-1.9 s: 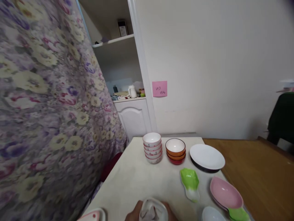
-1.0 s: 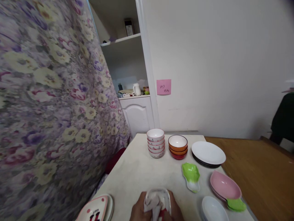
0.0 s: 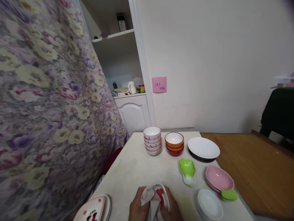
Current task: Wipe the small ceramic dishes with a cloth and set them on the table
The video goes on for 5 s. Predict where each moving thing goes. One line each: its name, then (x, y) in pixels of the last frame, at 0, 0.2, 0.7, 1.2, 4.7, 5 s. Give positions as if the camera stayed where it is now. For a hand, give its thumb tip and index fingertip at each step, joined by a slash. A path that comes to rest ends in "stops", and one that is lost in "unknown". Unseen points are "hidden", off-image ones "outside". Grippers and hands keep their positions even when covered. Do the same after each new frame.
white square dish with bear picture: (159, 198) (159, 202) (157, 202) (158, 202) (160, 196) (154, 205)
pale wiping cloth: (152, 202) (152, 208) (150, 208) (145, 196) (143, 208) (143, 204)
left hand: (150, 196)/(152, 193) (151, 203)/(155, 204) (150, 200)/(152, 198) (144, 194)/(141, 181) (145, 201)/(146, 189) (148, 198)/(147, 186)
right hand: (160, 204)/(159, 187) (158, 207)/(153, 197) (158, 208)/(153, 196) (161, 192)/(160, 187) (163, 198)/(163, 185) (163, 212)/(156, 192)

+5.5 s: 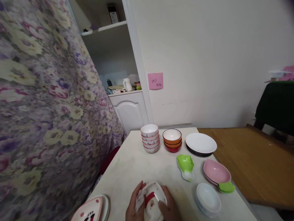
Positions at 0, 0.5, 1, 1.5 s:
white square dish with bear picture: (153, 201) (147, 198) (149, 200) (150, 203)
right hand: (160, 203)/(156, 189) (155, 201)/(154, 189) (159, 197)/(157, 184) (158, 204)/(155, 186)

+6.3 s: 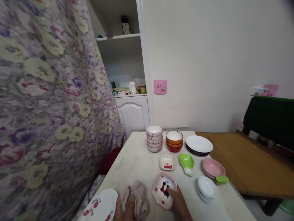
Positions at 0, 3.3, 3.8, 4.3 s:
pink square dish with cat picture: (164, 190) (174, 190) (177, 191) (179, 192)
right hand: (167, 187)/(167, 182) (177, 181)/(172, 189) (181, 181)/(174, 187) (183, 185)/(179, 184)

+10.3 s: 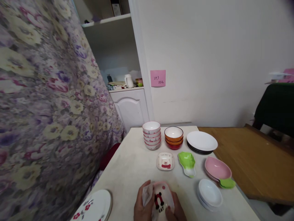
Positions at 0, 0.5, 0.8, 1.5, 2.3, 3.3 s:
pink square dish with cat picture: (161, 201) (160, 202) (161, 205) (160, 208) (159, 201) (160, 209)
left hand: (153, 187)/(148, 182) (153, 190)/(149, 181) (159, 197)/(158, 183) (158, 193)/(158, 183) (152, 189)/(148, 181) (156, 192)/(156, 185)
right hand: (165, 204)/(164, 192) (166, 200)/(165, 192) (168, 210)/(162, 189) (165, 211)/(161, 194) (166, 204)/(165, 190) (165, 212)/(161, 194)

